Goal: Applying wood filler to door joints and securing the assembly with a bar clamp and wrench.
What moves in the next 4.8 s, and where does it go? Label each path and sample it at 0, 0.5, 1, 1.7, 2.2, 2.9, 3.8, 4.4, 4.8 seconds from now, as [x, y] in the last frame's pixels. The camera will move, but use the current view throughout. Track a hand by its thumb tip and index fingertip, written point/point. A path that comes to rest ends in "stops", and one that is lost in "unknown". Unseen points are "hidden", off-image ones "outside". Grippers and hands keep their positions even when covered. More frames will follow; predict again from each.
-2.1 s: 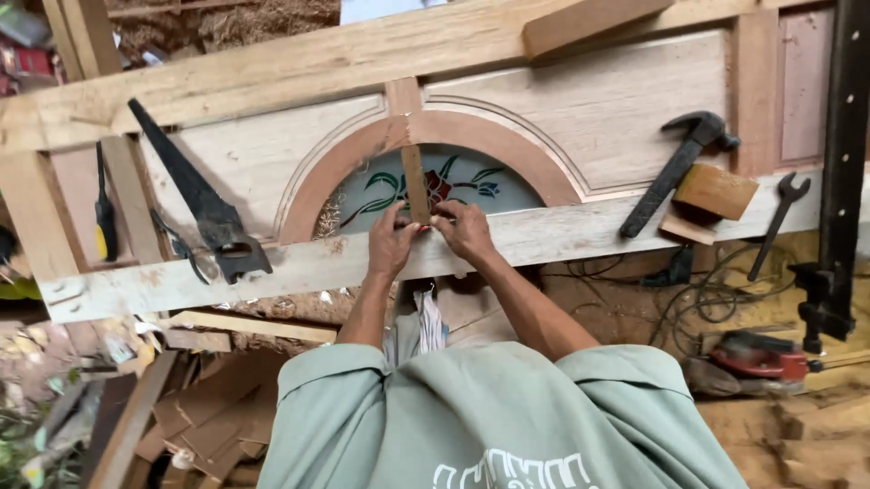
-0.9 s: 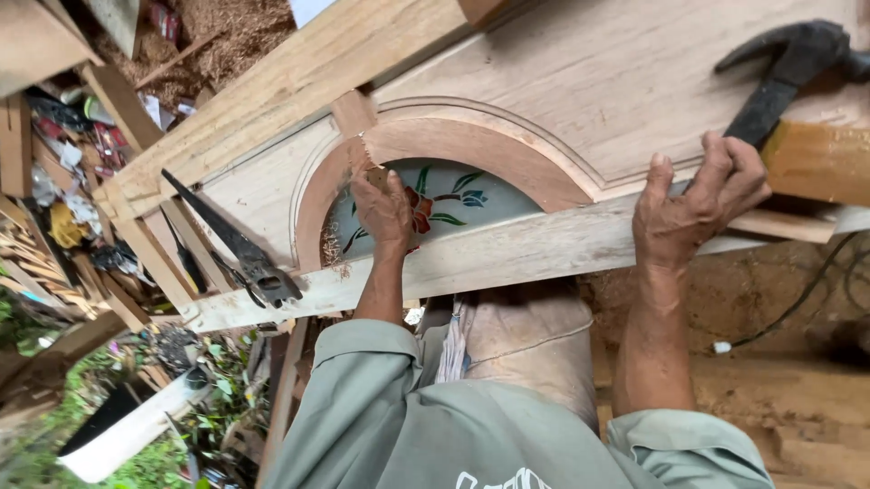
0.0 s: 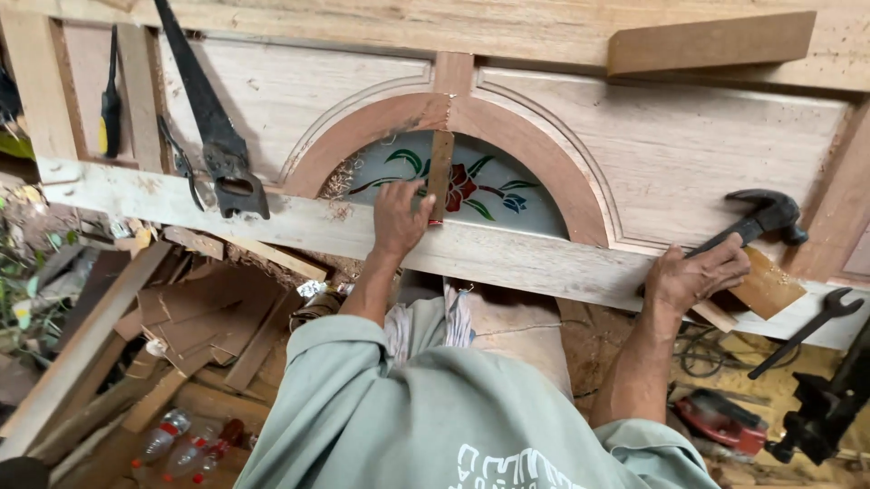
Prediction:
black claw hammer: [734, 235] [695, 241] [470, 235] [469, 229] [463, 230] [661, 211] stops
thin wooden strip with red tip: [439, 174] [440, 169] [440, 169] [440, 169] [440, 169] [435, 145] [443, 138] stops
left hand: [432, 197]/[422, 183] [428, 214]/[420, 213] [430, 209]/[419, 211] [432, 208]/[421, 211] [427, 209]/[418, 210] [457, 156]/[419, 141] [464, 132]/[425, 131] [461, 136]/[434, 157] [458, 138]/[434, 156]
right hand: [677, 258]/[733, 238] [662, 237]/[676, 240] [470, 262]/[484, 258] [465, 253]/[476, 245] [458, 254]/[470, 239] [650, 224]/[682, 206] [446, 189]/[456, 194] [441, 185]/[456, 167] [430, 195]/[456, 175]

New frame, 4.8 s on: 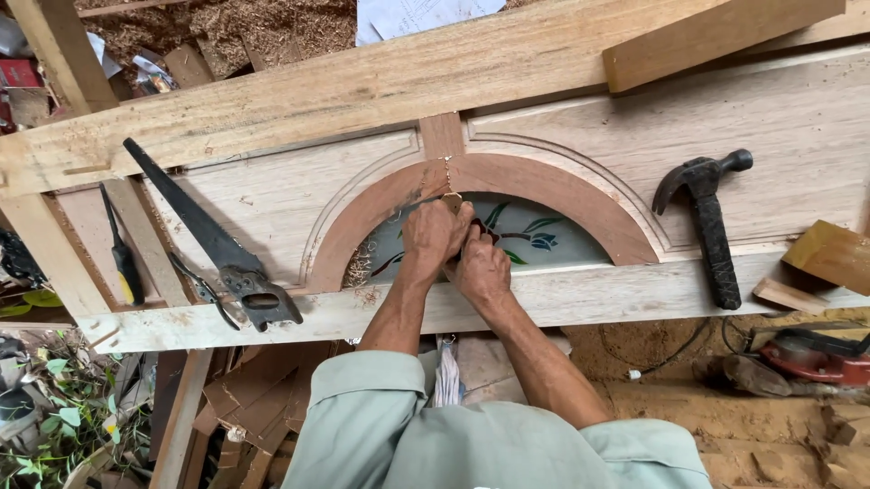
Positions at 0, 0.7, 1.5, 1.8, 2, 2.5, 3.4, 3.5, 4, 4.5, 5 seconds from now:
black claw hammer: [710, 224] [710, 224] [710, 224] [702, 220] [706, 197] [732, 144] [736, 167] stops
thin wooden strip with red tip: [451, 208] [450, 209] [456, 238] stops
left hand: [467, 209]/[447, 227] [466, 206]/[445, 228] [461, 248]/[436, 263] [437, 271]/[418, 267] [433, 268]/[418, 265] [429, 263]/[420, 263] [426, 261]/[416, 261] [425, 262]/[416, 262] [441, 279]/[418, 267] [434, 296]/[408, 280] [616, 281]/[628, 258]
right hand: [454, 260]/[473, 230] [456, 256]/[472, 228] [512, 276]/[529, 260] [668, 274]/[713, 261] [694, 239]/[722, 230] [710, 210]/[735, 196] [786, 256]/[823, 250] outside [865, 339]/outside outside outside

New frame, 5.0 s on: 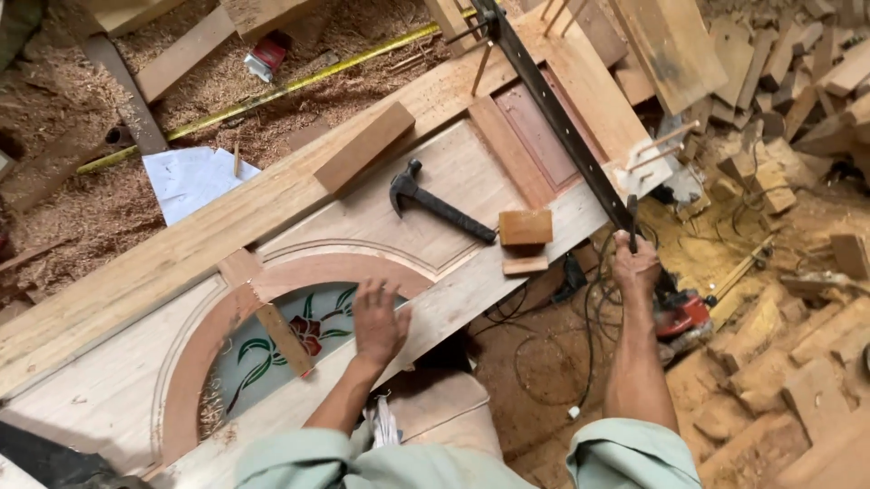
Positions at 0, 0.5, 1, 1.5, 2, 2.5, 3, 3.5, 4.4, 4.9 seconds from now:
open-end wrench: [632, 224] [576, 180] [585, 167] [596, 151] [598, 190] [430, 289] [351, 334] [384, 323] [439, 303] [384, 315]
long metal bar clamp: [560, 122] [543, 94] [547, 103] [527, 93] [519, 97] [367, 221] [310, 274] [304, 281] [345, 281] [345, 281]
left hand: [409, 305]/[397, 283] [449, 249]/[424, 233] [452, 250]/[424, 233] [448, 244]/[423, 229] [455, 245]/[428, 227] [356, 341]/[348, 326] [228, 395]/[195, 389] [227, 395]/[193, 390] [233, 393]/[201, 389] [222, 394]/[193, 388]
right hand: [621, 230]/[618, 237] [589, 192]/[601, 186] [587, 189]/[592, 194] [575, 183]/[586, 181] [551, 225]/[560, 220] [398, 335]/[415, 333] [324, 368]/[342, 370] [324, 373]/[333, 372] [425, 321]/[430, 330] [370, 334]/[379, 334]

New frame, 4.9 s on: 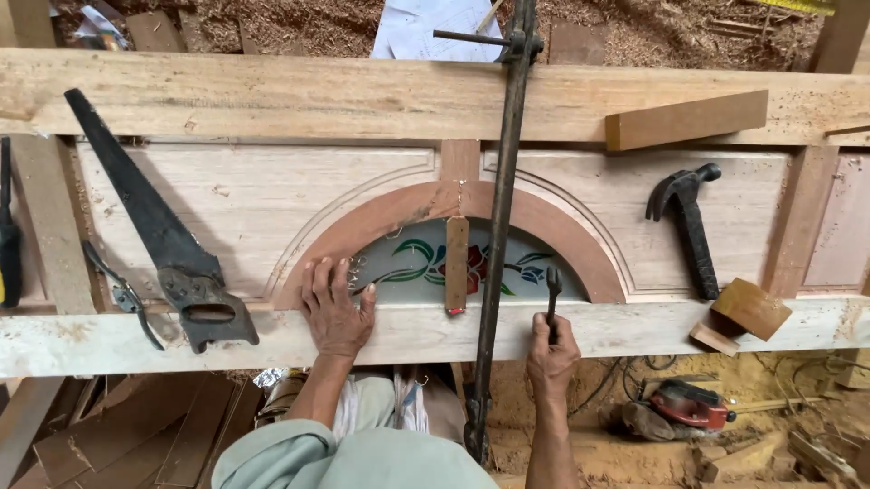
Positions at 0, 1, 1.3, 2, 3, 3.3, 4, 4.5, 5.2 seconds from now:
open-end wrench: [552, 302] [552, 293] [556, 294] [507, 405] [475, 468] [628, 432] [763, 303] [753, 310] [739, 319]
long metal bar clamp: [500, 224] [500, 224] [500, 224] [500, 224] [494, 270] [512, 299] stops
thick orange-brown wooden block: [750, 308] [750, 308] [750, 308] [750, 308] [750, 308] [750, 308] [744, 303] [510, 440] [437, 347]
small flat wooden block: [714, 340] [714, 340] [714, 340] [714, 340] [714, 340] [714, 340] [714, 340] [714, 340] [701, 307]
left hand: [369, 287]/[343, 262] [370, 274]/[339, 253] [372, 277]/[342, 251] [376, 282]/[346, 255] [376, 296]/[347, 262] [373, 294]/[344, 261] [433, 396]/[428, 379] [504, 460]/[487, 394] [417, 343]/[411, 335]
right hand: [539, 319]/[538, 319] [529, 289]/[537, 312] [544, 296]/[539, 308] [499, 411]/[489, 426] [491, 429]/[481, 443] [609, 417]/[599, 414] [738, 332]/[775, 304] [523, 459]/[544, 438] [719, 308]/[736, 334]

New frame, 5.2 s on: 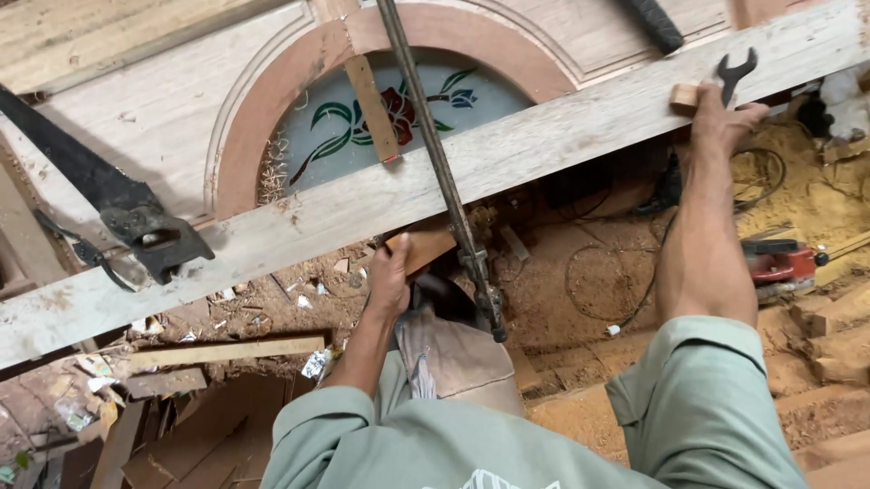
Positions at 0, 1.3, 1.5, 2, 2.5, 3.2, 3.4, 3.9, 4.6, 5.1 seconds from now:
open-end wrench: [730, 84] [506, 218] [505, 221] [505, 221] [530, 306] [508, 337] [505, 341] [500, 342] [507, 335] [503, 331]
long metal bar clamp: [427, 129] [433, 140] [433, 140] [434, 139] [435, 138] [438, 143] stops
thick orange-brown wooden block: [423, 247] [467, 223] [461, 221] stops
small flat wooden block: [687, 96] [480, 242] [476, 243] [475, 242] [481, 238] stops
left hand: [395, 244]/[394, 245] [456, 209]/[438, 208] [467, 243]/[454, 215] [462, 250]/[451, 218] [461, 249]/[448, 216] [457, 246]/[441, 214] [460, 247]/[439, 216] [463, 247]/[433, 214] [458, 248]/[445, 214] [457, 248]/[433, 217]
right hand: [701, 82]/[735, 105] [486, 240]/[496, 227] [484, 238]/[494, 228] [484, 236]/[494, 228] [509, 300]/[514, 311] [504, 318]/[501, 316] [509, 316]/[500, 322] [501, 319]/[491, 319] [496, 320]/[500, 317] [505, 311]/[495, 316]

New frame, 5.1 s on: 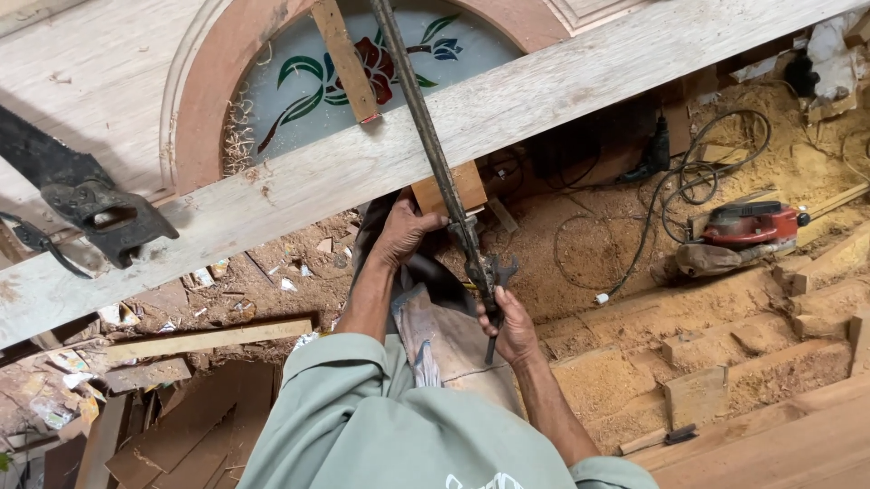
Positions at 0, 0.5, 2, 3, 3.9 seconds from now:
open-end wrench: [496, 307] [500, 209] [505, 317] [465, 346] [462, 344]
long metal bar clamp: [421, 115] [421, 119] [417, 54] [363, 41] [369, 27]
small flat wooden block: [473, 211] [463, 214] [474, 212] [456, 210] [449, 213]
left hand: [446, 222]/[419, 191] [447, 224]/[421, 191] [451, 218]/[435, 206] [434, 221]/[431, 210] [445, 188]/[420, 191]
right hand: [498, 286]/[488, 292] [475, 202]/[481, 209] [502, 296]/[496, 300] [462, 348]/[457, 338] [457, 333]/[467, 322]

